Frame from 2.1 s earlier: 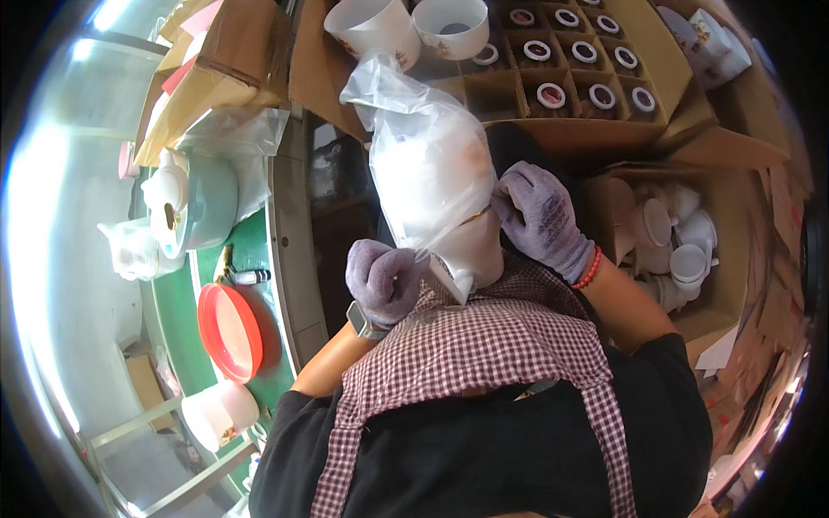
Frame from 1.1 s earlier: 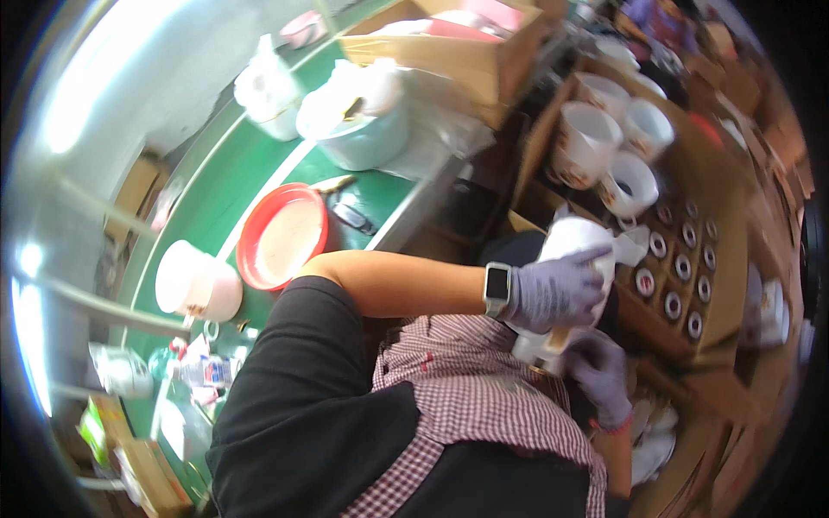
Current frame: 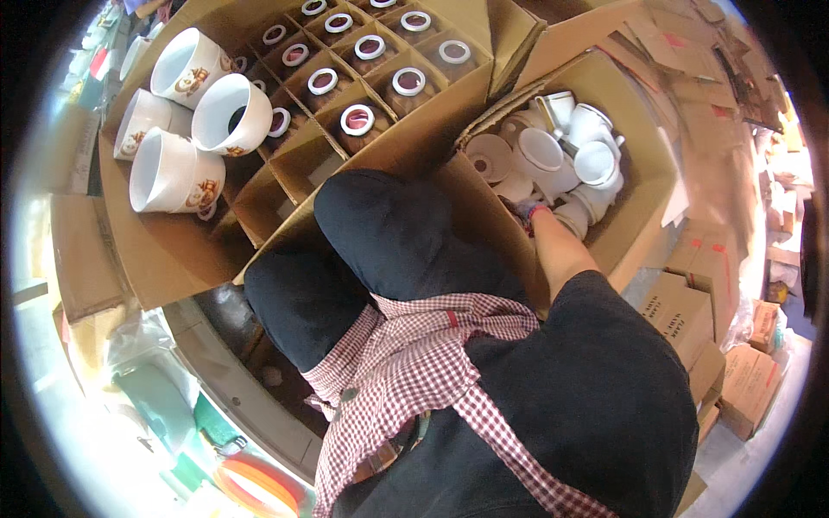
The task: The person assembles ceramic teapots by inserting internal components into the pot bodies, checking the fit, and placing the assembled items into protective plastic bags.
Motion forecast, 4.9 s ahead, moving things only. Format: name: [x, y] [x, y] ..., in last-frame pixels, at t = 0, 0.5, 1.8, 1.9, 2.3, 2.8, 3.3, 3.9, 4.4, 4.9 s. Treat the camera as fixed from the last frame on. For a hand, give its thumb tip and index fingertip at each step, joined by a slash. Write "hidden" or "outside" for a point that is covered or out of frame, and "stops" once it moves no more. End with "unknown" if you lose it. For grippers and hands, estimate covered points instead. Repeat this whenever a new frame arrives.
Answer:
white teapot body with handle: [516, 192] [561, 168] outside outside [113, 367] [541, 94] [442, 139] [321, 344] [356, 311] [277, 383]
silvered glass liner: [358, 123] [358, 123] [358, 123] [358, 123] [358, 123] [367, 123] [218, 293] [315, 397] [327, 373] [260, 376]
left hand: [139, 496]/[134, 497] [233, 372]/[224, 332] outside outside [299, 424]/[285, 402] [375, 128]/[357, 107] [231, 321]/[119, 268] [321, 411]/[260, 396] [345, 398]/[304, 387] [257, 410]/[251, 332]
right hand: [498, 200]/[516, 201] [580, 188]/[576, 155] outside outside [179, 395]/[100, 306] [553, 143]/[597, 100] [503, 162]/[494, 94] [369, 312]/[325, 243] [398, 270]/[359, 218] [332, 377]/[246, 267]

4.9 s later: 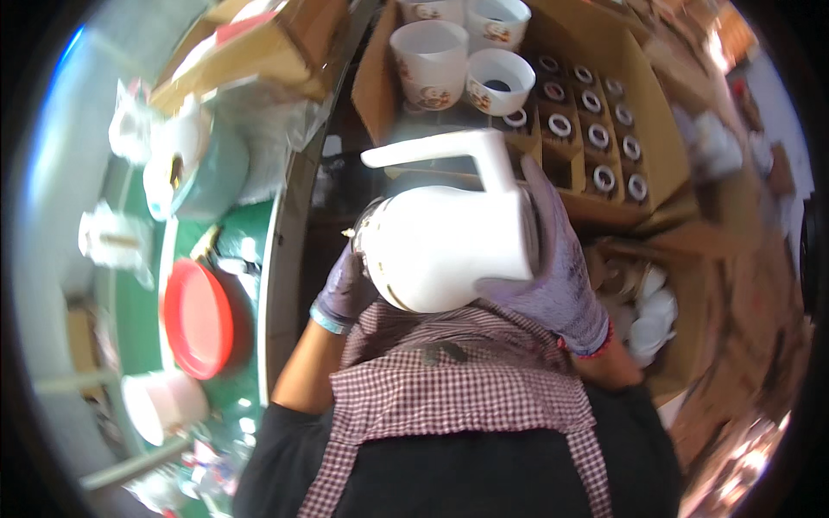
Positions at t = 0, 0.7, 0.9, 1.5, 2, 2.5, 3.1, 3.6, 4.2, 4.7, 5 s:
white teapot body with handle: [440, 246] [431, 243] [428, 245] [464, 268] [475, 266] [475, 266] [475, 266] [475, 266] [449, 311] [453, 286] [453, 286]
silvered glass liner: [367, 240] [432, 236] [422, 248] [455, 226] [477, 213] [477, 213] hidden hidden hidden hidden hidden
white base shell with picture: [499, 82] [499, 82] [499, 82] [499, 82] [509, 105] [476, 193] [481, 230] [465, 223] [431, 237] [468, 217] [458, 227]
left hand: [350, 256]/[384, 208] [341, 247]/[386, 225] [337, 246]/[379, 225] [442, 208]/[445, 190] [462, 160]/[420, 118] [447, 139]/[460, 140] [462, 174]/[467, 170] [426, 146]/[451, 158] [420, 166]/[439, 181] [448, 162]/[461, 159] [454, 165]/[474, 169]
right hand: [475, 283]/[528, 163] [437, 290]/[459, 179] [428, 296]/[456, 181] [500, 277]/[537, 225] [506, 84]/[504, 63] [503, 170]/[496, 136] [519, 207]/[509, 183] [497, 200]/[498, 169] [446, 220]/[462, 198] [492, 185]/[484, 179] [472, 204]/[485, 180]

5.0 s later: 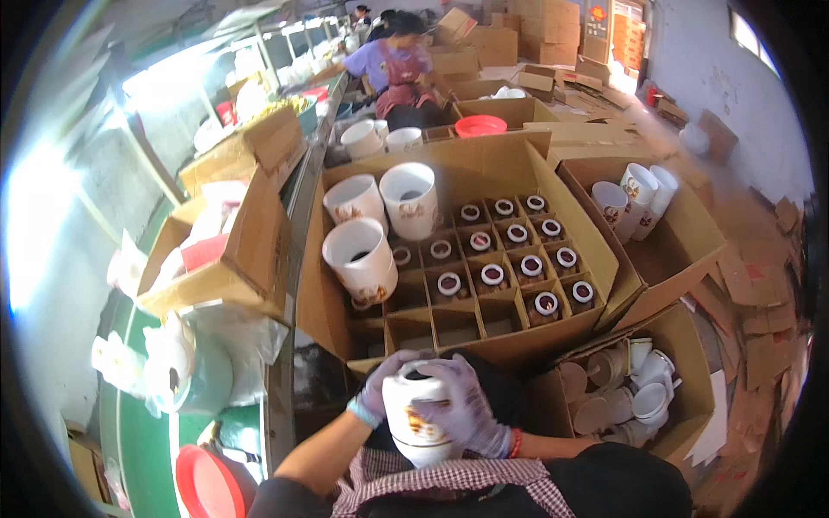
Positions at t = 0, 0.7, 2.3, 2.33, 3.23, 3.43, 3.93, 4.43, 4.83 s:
white teapot body with handle: [427, 451] [447, 446] [503, 441] [498, 443] [421, 463] [418, 460] [419, 443] [395, 444] [392, 449]
white base shell with picture: [420, 404] [440, 399] [561, 422] [554, 419] [411, 427] [412, 427] [448, 448] [442, 454] [437, 458]
left hand: [402, 358]/[421, 354] [420, 366]/[418, 359] [427, 446]/[421, 426] [418, 455]/[413, 433] outside [365, 508]/[361, 507] [327, 457]/[328, 426] [374, 468]/[356, 410] [373, 459]/[348, 426]
right hand: [421, 390]/[428, 367] [448, 338]/[423, 356] [596, 417]/[597, 395] [590, 414]/[589, 392] [427, 459]/[404, 412] [415, 451]/[410, 406] [419, 432]/[422, 387] [420, 437]/[416, 402] [412, 453]/[417, 417]

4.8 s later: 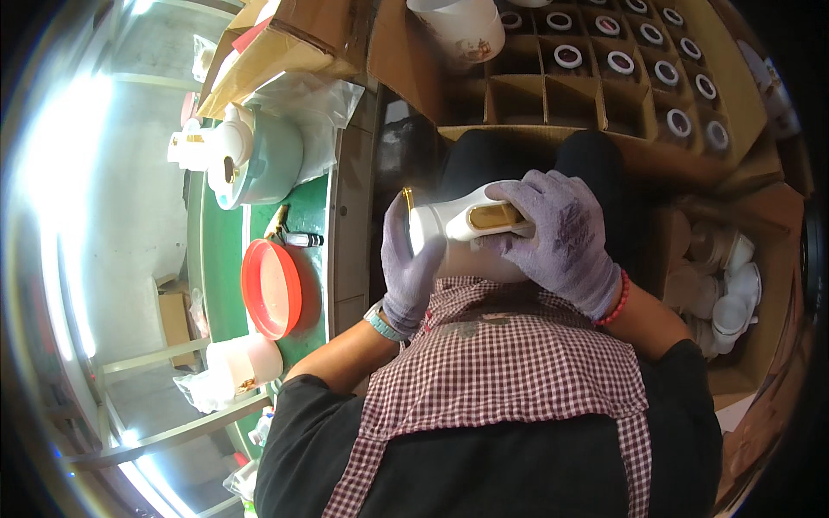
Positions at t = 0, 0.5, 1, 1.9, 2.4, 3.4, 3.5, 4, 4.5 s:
white teapot body with handle: [464, 236] [452, 251] [508, 244] [517, 242] [517, 242] [517, 242] [517, 242] [516, 249] [508, 251]
white base shell with picture: [516, 259] [537, 203] [533, 135] [523, 161] [523, 161] [523, 161] [523, 161] [527, 171] [504, 132]
white lid with gold tab: [417, 227] [406, 269] [477, 292] hidden hidden hidden hidden hidden [498, 301]
clear plastic bag: hidden [316, 115] [316, 115] [261, 77] [298, 33] [526, 165] [525, 160] [532, 175] [492, 161]
left hand: [438, 246]/[416, 201] [407, 213]/[423, 200] [365, 164]/[333, 125] [296, 77]/[303, 58] [387, 51]/[401, 37] [476, 257]/[482, 240] [482, 246]/[486, 229] [468, 316]/[478, 304] [499, 226]/[516, 210]
right hand: [486, 244]/[501, 194] [473, 282]/[498, 238] [508, 284]/[502, 222] [313, 69]/[321, 40] outside [567, 270]/[573, 252] [565, 275]/[569, 244] [541, 295]/[539, 283] [620, 162]/[601, 179]

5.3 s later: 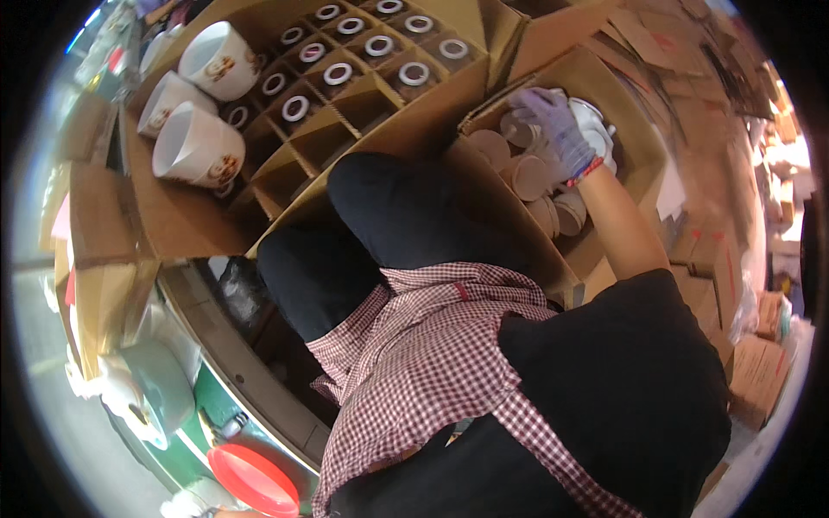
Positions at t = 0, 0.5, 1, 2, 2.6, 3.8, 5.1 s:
white teapot body with handle: [198, 501] hidden hidden [167, 491] stops
clear plastic bag: [207, 496] hidden hidden [175, 485] stops
white teapot body with handle: [528, 177] [526, 185] [513, 145] [248, 244] [258, 271] [236, 491] [455, 74]
left hand: [131, 433]/[116, 438] [116, 390]/[96, 391] [317, 190]/[299, 139] [250, 373]/[184, 328] [270, 321]/[209, 321] [303, 349]/[282, 344] [294, 109]/[265, 96]
right hand: [523, 97]/[513, 99] [509, 181]/[519, 185] [571, 50]/[567, 83] [283, 250]/[264, 266] [293, 271]/[284, 277] [238, 496]/[205, 494] [509, 86]/[498, 69]

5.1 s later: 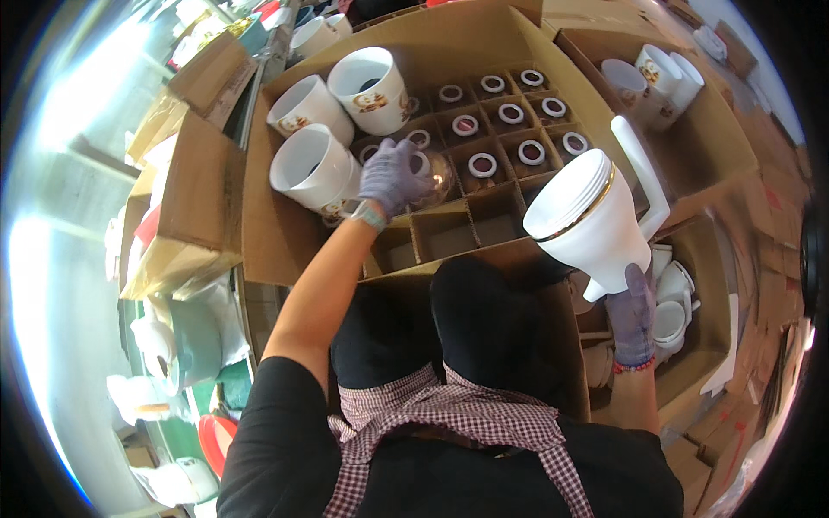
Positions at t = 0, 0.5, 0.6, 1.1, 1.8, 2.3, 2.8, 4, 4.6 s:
white teapot body with handle: [591, 223] [445, 332] [424, 367] [408, 382] [324, 443] [328, 431] [334, 427] [413, 384] [413, 387]
silvered glass liner: [427, 177] [318, 426] [349, 425] [370, 422] [410, 367] [378, 361] [378, 372] [406, 334] [408, 353]
white base shell with picture: [311, 166] [311, 166] [311, 166] [311, 166] [311, 166] [311, 166] [311, 166] [313, 167] [393, 300]
left hand: [432, 182]/[410, 152] [361, 424]/[287, 340] [380, 428]/[322, 354] [383, 455]/[348, 407] [324, 394]/[348, 336] [335, 386]/[353, 340] [339, 368]/[355, 339] [395, 311]/[393, 298] [345, 275]/[355, 250]
right hand: [631, 268]/[629, 236] [512, 334]/[499, 253] [473, 363]/[462, 276] [437, 363]/[432, 315] [386, 455]/[332, 370] [355, 456]/[295, 395] [359, 466]/[299, 395] [328, 189]/[319, 178] [395, 279]/[388, 239]

